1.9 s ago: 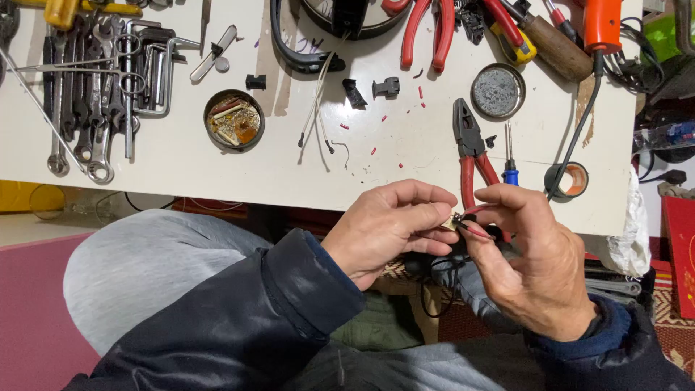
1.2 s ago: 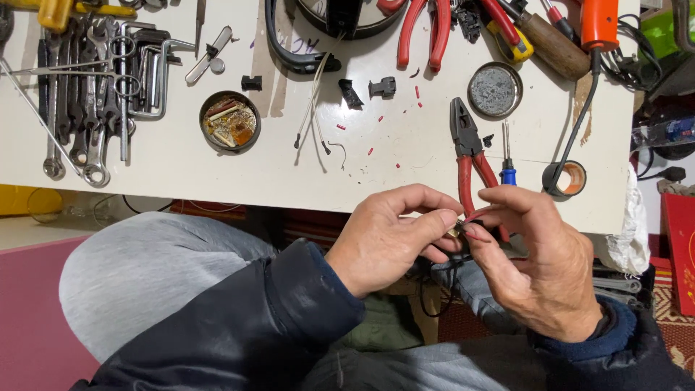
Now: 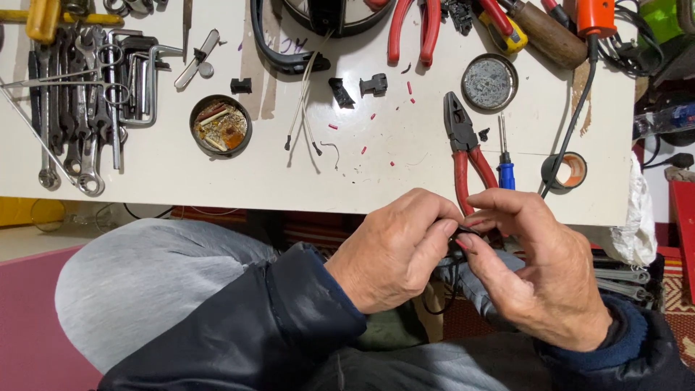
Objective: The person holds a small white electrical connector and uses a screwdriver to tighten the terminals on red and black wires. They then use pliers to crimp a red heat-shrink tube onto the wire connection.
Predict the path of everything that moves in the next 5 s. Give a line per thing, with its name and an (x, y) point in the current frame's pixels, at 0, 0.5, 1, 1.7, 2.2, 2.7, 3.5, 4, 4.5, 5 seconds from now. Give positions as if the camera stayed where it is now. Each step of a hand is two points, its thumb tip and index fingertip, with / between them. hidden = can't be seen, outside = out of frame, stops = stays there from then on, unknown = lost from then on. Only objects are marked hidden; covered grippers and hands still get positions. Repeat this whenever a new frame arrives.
white connector with red and black wires: (457, 232) (453, 235) (448, 231) (441, 238) (450, 239) (448, 238) (446, 224) stops
left hand: (448, 227)/(455, 225) (442, 233)/(448, 226) (440, 229)/(446, 222) (437, 225)/(442, 228) (445, 229)/(447, 226) (448, 226)/(450, 223) (452, 234)/(460, 219) (444, 230)/(460, 211) stops
right hand: (466, 246)/(481, 199) (461, 254)/(468, 203) (455, 247)/(459, 208) (451, 245)/(456, 213) (457, 246)/(442, 223) (461, 244)/(449, 229) (461, 240)/(462, 219) (459, 246)/(464, 219) (463, 243)/(469, 218) (458, 247)/(463, 223)

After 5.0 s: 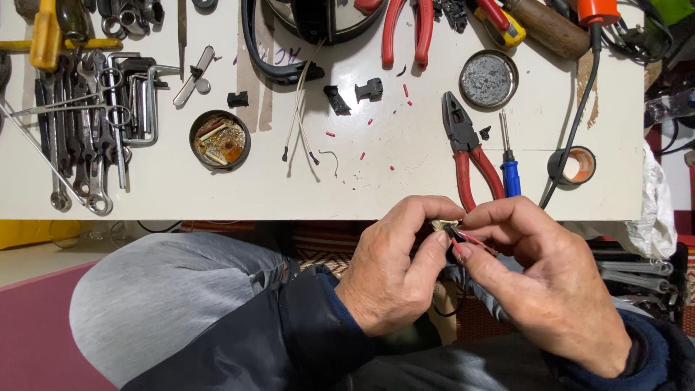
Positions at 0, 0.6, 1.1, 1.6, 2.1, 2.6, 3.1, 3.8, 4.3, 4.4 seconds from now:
white connector with red and black wires: (445, 226) (443, 230) (444, 234) (450, 241) (457, 245) (450, 230) (452, 239) (451, 228) (444, 225) (439, 219)
left hand: (438, 240)/(456, 213) (438, 241)/(456, 218) (438, 243)/(454, 221) (445, 248)/(464, 232) (453, 249)/(469, 235) (449, 240)/(456, 215) (450, 248)/(460, 225) (446, 237)/(468, 218) (448, 239)/(457, 210) (442, 231)/(452, 208)
right hand: (459, 253)/(463, 228) (465, 261)/(460, 232) (460, 245)/(459, 239) (467, 251)/(462, 250) (469, 250)/(472, 257) (476, 242)/(476, 229) (468, 251)/(465, 241) (486, 177)/(510, 168) (493, 176)/(508, 162) (505, 173)/(512, 152)

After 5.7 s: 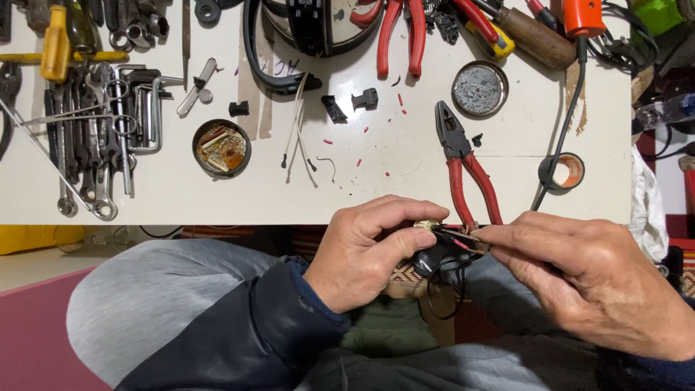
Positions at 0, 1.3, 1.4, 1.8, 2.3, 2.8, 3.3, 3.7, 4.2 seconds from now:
white connector with red and black wires: (429, 227) (433, 231) (433, 233) (431, 238) (432, 246) (434, 245) (438, 243) (436, 236) (434, 246)
blue-handled screwdriver: (469, 239) (471, 239) (470, 239) (468, 245) (468, 252) (471, 254) (480, 245) (527, 257) (513, 261)
left hand: (432, 234)/(443, 216) (435, 244)/(452, 226) (437, 247)/(453, 227) (436, 250)/(447, 227) (437, 261)/(449, 241) (436, 260)/(454, 238) (441, 256)/(451, 238) (448, 252)/(448, 230) (444, 261)/(449, 244)
right hand: (498, 258)/(472, 233) (504, 247)/(476, 232) (501, 248)/(476, 234) (506, 253)/(471, 237) (500, 259)/(465, 246) (497, 263)/(465, 248) (487, 261)/(468, 236) (467, 267)/(473, 246) (458, 260)/(463, 257)

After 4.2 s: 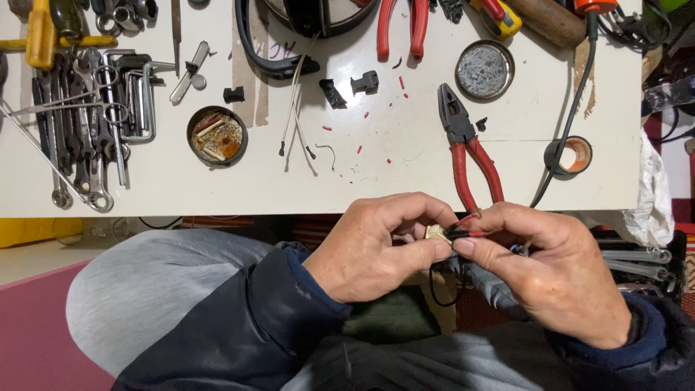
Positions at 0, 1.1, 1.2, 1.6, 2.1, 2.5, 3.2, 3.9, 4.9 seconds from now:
white connector with red and black wires: (438, 234) (448, 244) (448, 243) (450, 242) (444, 234) (450, 242) (458, 230) (444, 223) (448, 235)
blue-handled screwdriver: (519, 249) (522, 256) (521, 255) (521, 248) (517, 260) (528, 262) (524, 265) hidden (539, 249)
left hand: (448, 249)/(453, 232) (451, 257)/(461, 234) (453, 256)/(463, 233) (459, 256)/(461, 238) (450, 243)/(453, 234) (447, 254)/(455, 238) (452, 239)/(450, 234) (436, 225)/(437, 214) (441, 238)/(445, 230)
right hand: (462, 247)/(468, 244) (472, 256)/(474, 248) (474, 256)/(475, 247) (470, 245)/(473, 243) (465, 241)/(466, 231) (468, 244)/(470, 236) (474, 235)/(476, 223) (497, 279)/(480, 231) (481, 248)/(481, 213)

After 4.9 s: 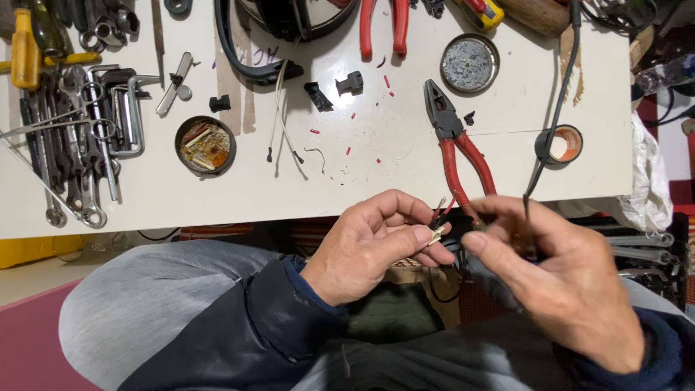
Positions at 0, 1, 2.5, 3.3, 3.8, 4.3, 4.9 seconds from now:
white connector with red and black wires: (437, 232) (437, 230) (433, 232) (434, 237) (437, 239) (443, 259) (433, 253)
blue-handled screwdriver: (529, 241) (504, 248) hidden hidden (545, 295) (515, 285) (531, 285)
left hand: (429, 235)/(433, 227) (429, 233)/(434, 226) (429, 246)/(434, 214) (432, 252)/(434, 220) (432, 256)/(441, 214) (441, 275)/(463, 242) (443, 272)/(456, 231)
right hand: (470, 243)/(470, 208) (495, 248)/(480, 240) (465, 269)/(450, 257) (470, 274)/(457, 256) (516, 248)/(490, 249) (473, 251)/(477, 267) (475, 261)/(472, 255)

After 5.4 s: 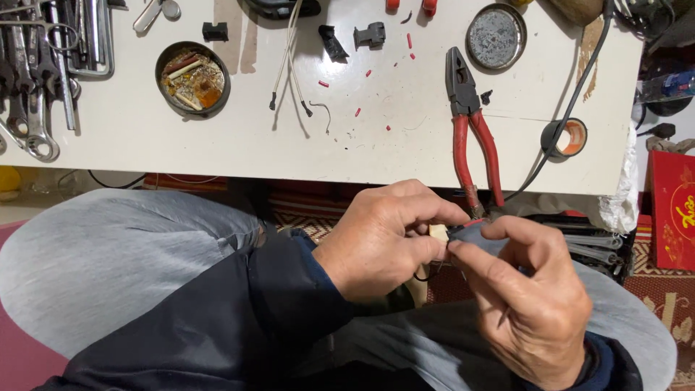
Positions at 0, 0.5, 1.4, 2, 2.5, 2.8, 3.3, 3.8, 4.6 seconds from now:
white connector with red and black wires: (439, 232) (446, 238) (460, 239) (465, 242) (470, 241) stops
blue-handled screwdriver: (531, 293) (512, 317) (540, 313) (558, 310) (537, 286) (539, 284) (550, 276) (554, 276) (581, 288)
left hand: (445, 248)/(465, 219) (451, 253)/(459, 238) (473, 262)/(476, 233) (466, 255)/(482, 236) (472, 261)/(469, 237) (473, 265)/(468, 242) (474, 258)/(472, 241) (471, 254)/(475, 241) (471, 243)/(476, 239)
right hand: (472, 255)/(456, 246) (482, 266)/(465, 259) (493, 273)/(493, 249) (503, 279)/(499, 271) (486, 257)/(487, 252) (484, 259)/(490, 258) (483, 261)/(487, 254) (487, 264)/(486, 254) (524, 254)/(532, 225)

